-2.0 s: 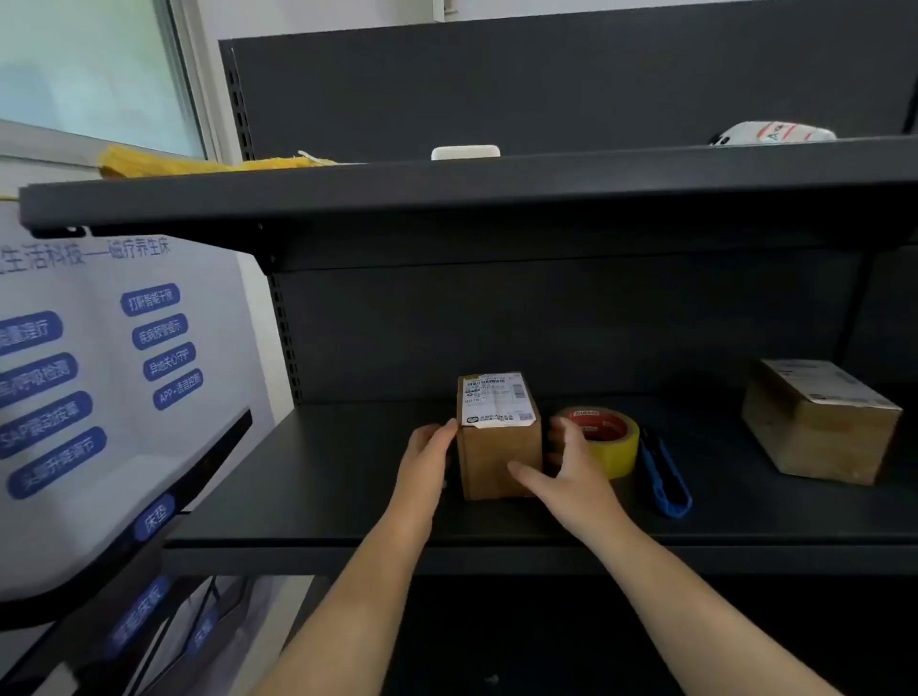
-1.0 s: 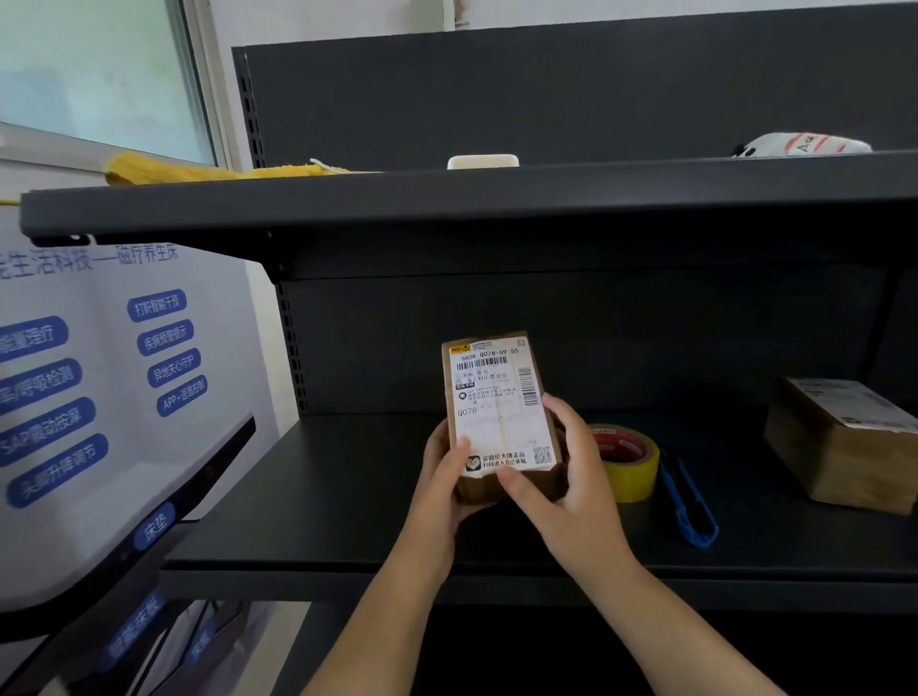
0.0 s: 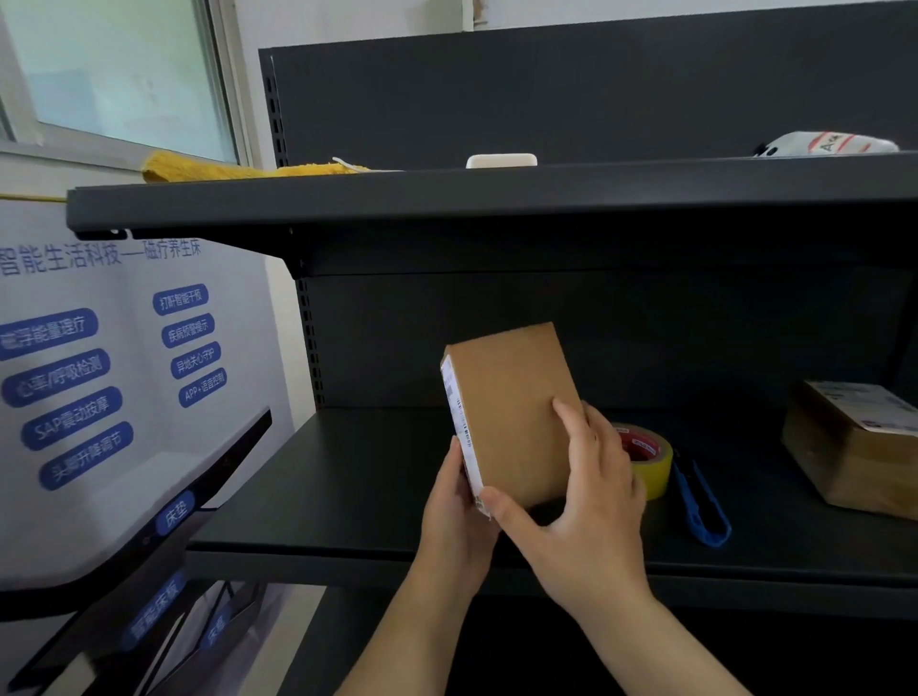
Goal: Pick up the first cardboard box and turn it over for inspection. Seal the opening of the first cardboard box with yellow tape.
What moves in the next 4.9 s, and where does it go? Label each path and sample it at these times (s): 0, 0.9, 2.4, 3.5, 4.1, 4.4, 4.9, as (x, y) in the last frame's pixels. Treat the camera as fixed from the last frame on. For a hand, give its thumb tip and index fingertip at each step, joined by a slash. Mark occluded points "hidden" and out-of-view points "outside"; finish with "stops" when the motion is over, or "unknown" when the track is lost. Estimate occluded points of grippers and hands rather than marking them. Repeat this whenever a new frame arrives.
small cardboard box with white label: (514, 416) (531, 408) (503, 457) (485, 445) stops
yellow tape roll: (643, 459) (643, 459) (620, 421) (583, 466) (560, 481) (523, 497) (539, 556)
left hand: (466, 433)/(502, 424) (543, 463)/(477, 396) (480, 431)/(466, 411) (583, 459)/(610, 450) (589, 506)/(583, 450) (542, 466)/(550, 462) (515, 473)/(540, 490)
right hand: (481, 490)/(558, 391) (585, 438)/(520, 425) (626, 424)/(620, 417) (645, 371)/(587, 389) (537, 368)/(536, 385) (506, 352)/(505, 359) (497, 356)/(497, 361)

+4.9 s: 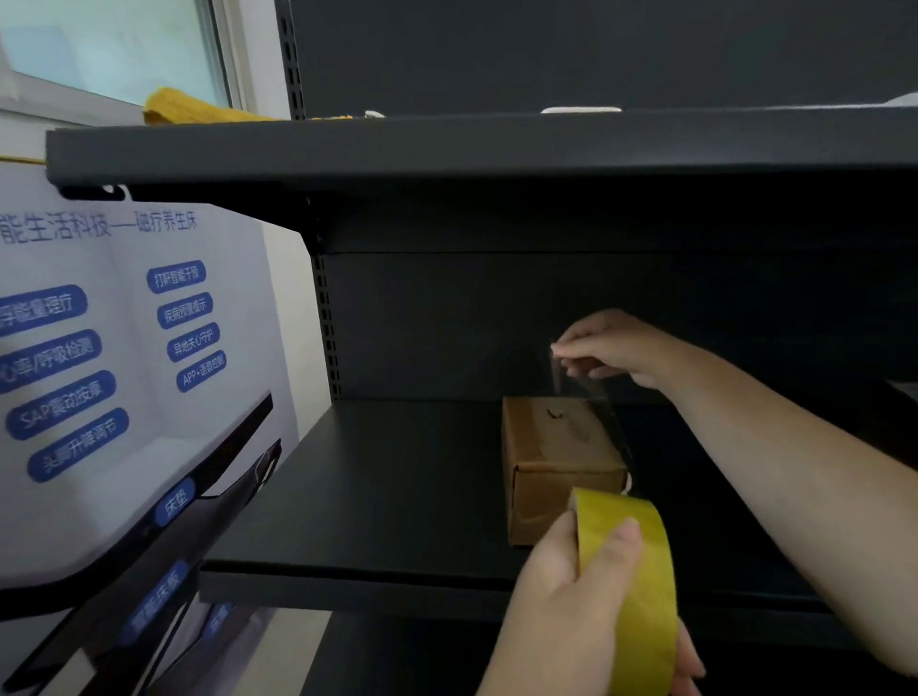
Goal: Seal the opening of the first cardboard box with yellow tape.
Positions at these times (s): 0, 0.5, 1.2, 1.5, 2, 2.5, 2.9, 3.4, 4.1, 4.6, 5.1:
small cardboard box with white label: (559, 462) (559, 462) (559, 462) (559, 462) (559, 462) (559, 462) (559, 462) (559, 462) (559, 462) (555, 491) (535, 475)
yellow tape roll: (625, 591) (609, 575) (611, 569) (597, 577) (584, 579) (545, 570) (542, 565) (548, 571) (547, 573) (460, 600) (468, 577)
left hand: (625, 505)/(641, 520) (616, 489)/(627, 495) (627, 497)/(619, 500) (592, 509)/(609, 516) (583, 517)/(604, 522) (545, 507)/(564, 519) (551, 499)/(567, 512) (562, 510)/(580, 522) (554, 505)/(573, 522) (467, 537)/(491, 567) (477, 489)/(511, 537)
right hand: (548, 349)/(548, 355) (532, 370)/(531, 375) (533, 398)/(535, 404) (536, 424)/(542, 424) (521, 392)/(532, 408) (486, 417)/(476, 397) (525, 376)/(543, 404) (581, 420)/(539, 422) (590, 406)/(555, 397) (550, 643)/(538, 477) (536, 548)/(572, 426)

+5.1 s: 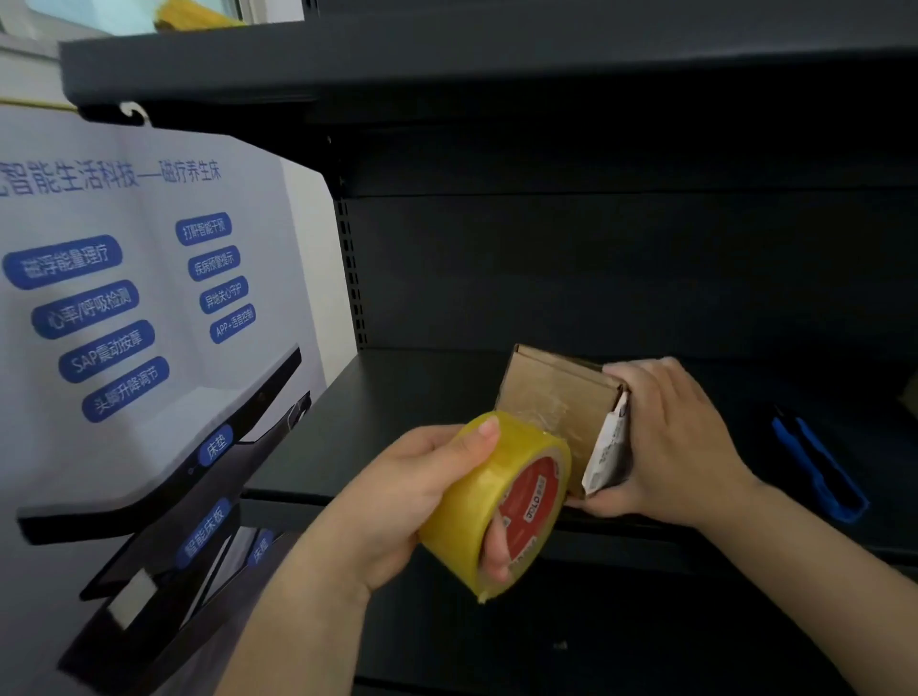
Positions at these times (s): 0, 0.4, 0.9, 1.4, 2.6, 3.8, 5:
small cardboard box with white label: (564, 416) (585, 383) (599, 396) (599, 380) (603, 392) (582, 375) (588, 398)
yellow tape roll: (496, 505) (521, 479) (544, 501) (586, 515) (526, 484) (562, 481) (562, 477)
left hand: (508, 421)/(539, 471) (552, 460)/(568, 444) (560, 430)/(570, 476) (624, 479)/(627, 494) (539, 407)/(560, 466) (596, 447)/(598, 457) (588, 421)/(588, 452)
right hand: (563, 487)/(603, 370) (574, 428)/(629, 327) (637, 336)/(633, 336) (647, 300)/(612, 352) (597, 469)/(631, 348) (634, 305)/(602, 351) (592, 378)/(586, 380)

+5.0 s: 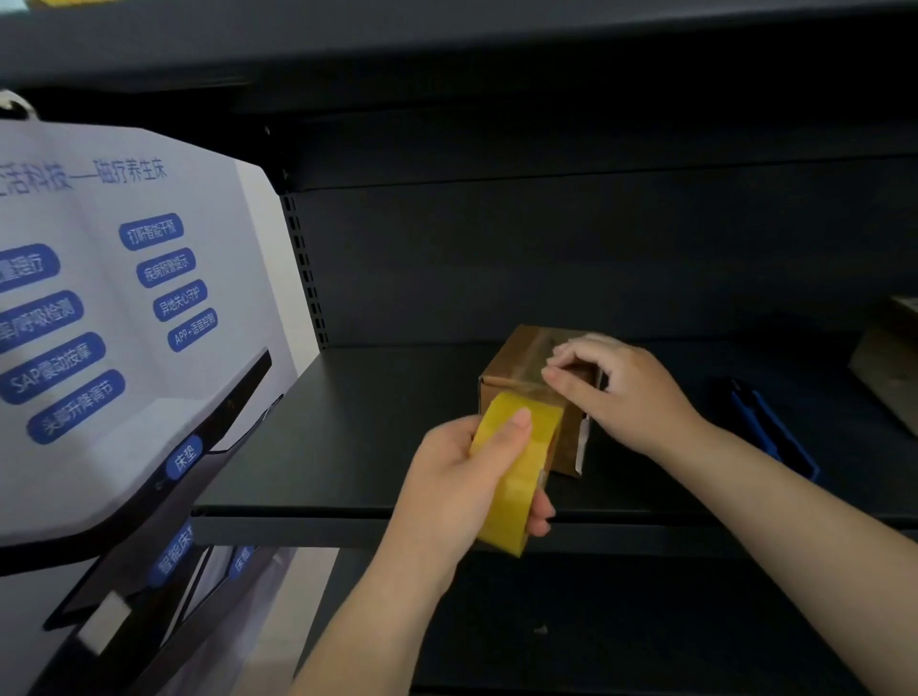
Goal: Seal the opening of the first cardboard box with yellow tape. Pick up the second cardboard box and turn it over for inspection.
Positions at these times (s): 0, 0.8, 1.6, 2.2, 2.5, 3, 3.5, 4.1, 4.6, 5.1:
small cardboard box with white label: (541, 387) (530, 368) stops
yellow tape roll: (514, 472) (545, 444) (557, 431) (559, 432) (558, 434) (554, 436) (529, 461) (467, 420) (780, 441) (787, 431)
blue utility knife: (772, 429) (772, 429) (777, 427) (608, 347) (652, 354) (708, 401) (778, 409) (720, 396) outside outside
left hand: (535, 412)/(541, 444) (559, 412)/(540, 356) (566, 396)/(557, 352) (572, 399)/(557, 350) (568, 402)/(553, 350) (564, 402)/(553, 354) (541, 412)/(537, 363) (478, 462)/(469, 358) (843, 405)/(765, 366) (843, 398)/(786, 383)
right hand: (546, 367)/(543, 368) (531, 338)/(536, 341) (734, 428)/(768, 433) (616, 359)/(569, 321) (669, 371)/(617, 347) (678, 394)/(661, 366) (517, 371)/(516, 317) (688, 400)/(688, 345) outside outside

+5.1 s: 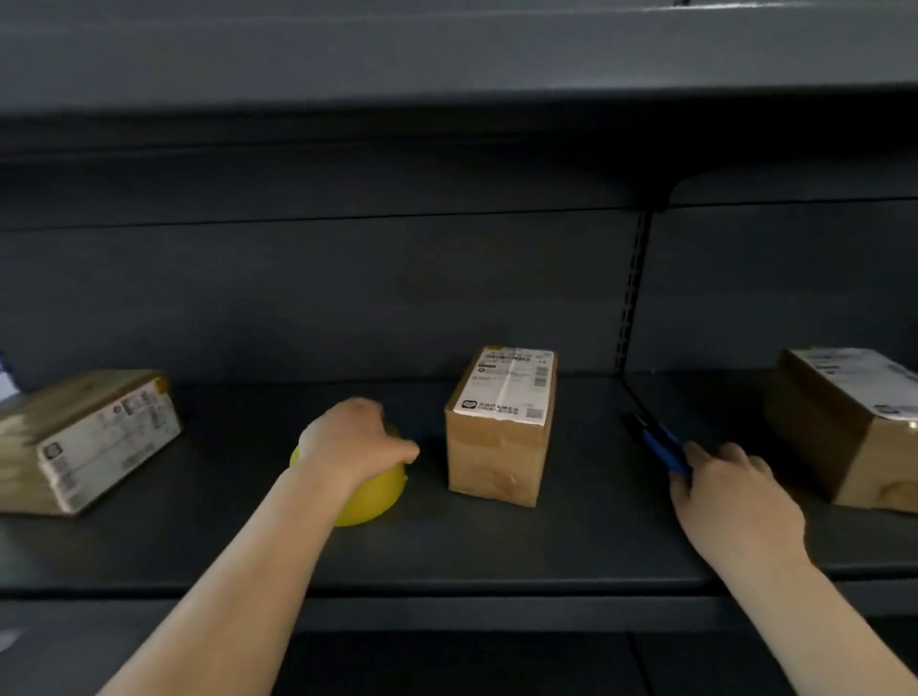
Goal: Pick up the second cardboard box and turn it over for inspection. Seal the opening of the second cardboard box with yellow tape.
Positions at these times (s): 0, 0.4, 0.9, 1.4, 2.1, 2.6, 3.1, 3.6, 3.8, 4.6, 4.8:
yellow tape roll: (356, 485) (351, 483) (353, 484) (355, 483) (361, 470) (419, 457) (481, 490) (520, 496) (542, 517) (521, 544) (518, 544)
blue utility knife: (667, 449) (683, 481) stops
small cardboard box with white label: (502, 423) (502, 423) (533, 436) (540, 441) (513, 446) (504, 445) stops
left hand: (414, 451)/(387, 434) (414, 449)/(383, 422) (418, 449)/(392, 427) (417, 446)/(392, 418) (404, 435)/(379, 390) (431, 409)/(436, 340) (482, 466)/(424, 360) (556, 488)/(564, 509) (591, 587)/(589, 503) (539, 495)/(554, 510) (533, 495)/(552, 506)
right hand: (673, 465)/(688, 430) (423, 385)/(494, 325) (510, 425)/(537, 360) (563, 421)/(575, 382) (486, 480)/(486, 406) (440, 368)/(422, 333) (469, 344)/(474, 376) (507, 307)/(501, 333) (508, 301)/(511, 319) (490, 351)/(496, 357) (489, 357)/(496, 359)

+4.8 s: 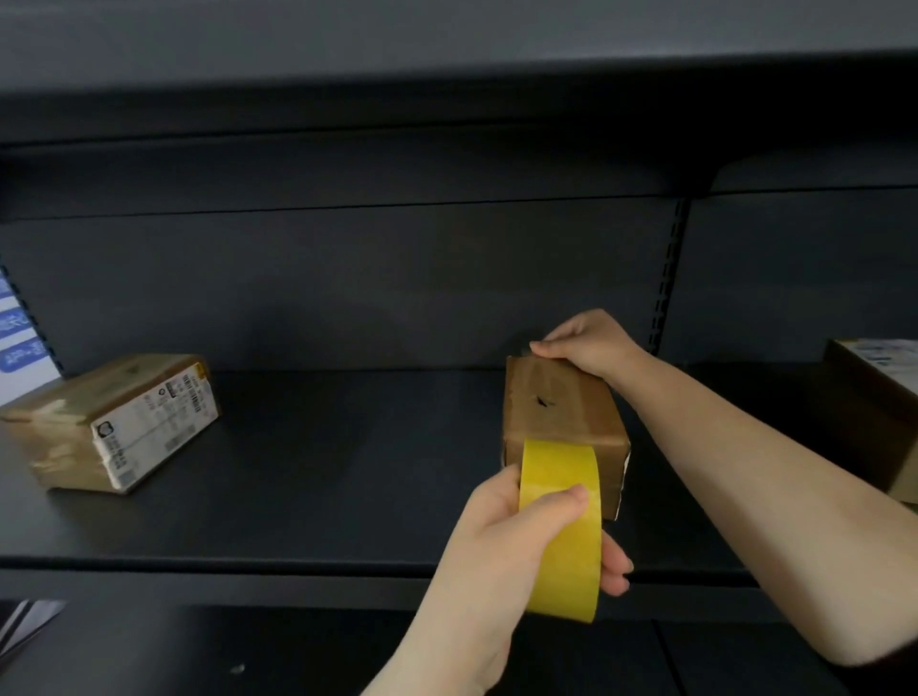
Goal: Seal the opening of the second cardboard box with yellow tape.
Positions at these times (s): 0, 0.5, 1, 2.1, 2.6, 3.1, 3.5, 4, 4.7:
yellow tape roll: (559, 530) (553, 529) (543, 523) (522, 523) (499, 534) (401, 591) (442, 490) (483, 471) (529, 513)
small cardboard box with white label: (564, 423) (564, 423) (564, 423) (564, 423) (564, 423) (525, 483) (543, 459) (547, 414) (548, 395)
left hand: (586, 477)/(604, 489) (581, 482)/(592, 489) (569, 479)/(579, 490) (548, 480)/(560, 489) (540, 503)/(546, 507) (410, 525)/(447, 551) (469, 457)/(493, 459) (499, 376)/(518, 446) (568, 460)/(567, 471)
right hand: (523, 345)/(530, 348) (531, 343)/(535, 341) (500, 346)/(522, 346) (523, 370)/(487, 362) (574, 370)/(546, 351) (539, 621)/(517, 457) (557, 539)/(556, 396) (550, 409)/(567, 347) (577, 323)/(563, 352)

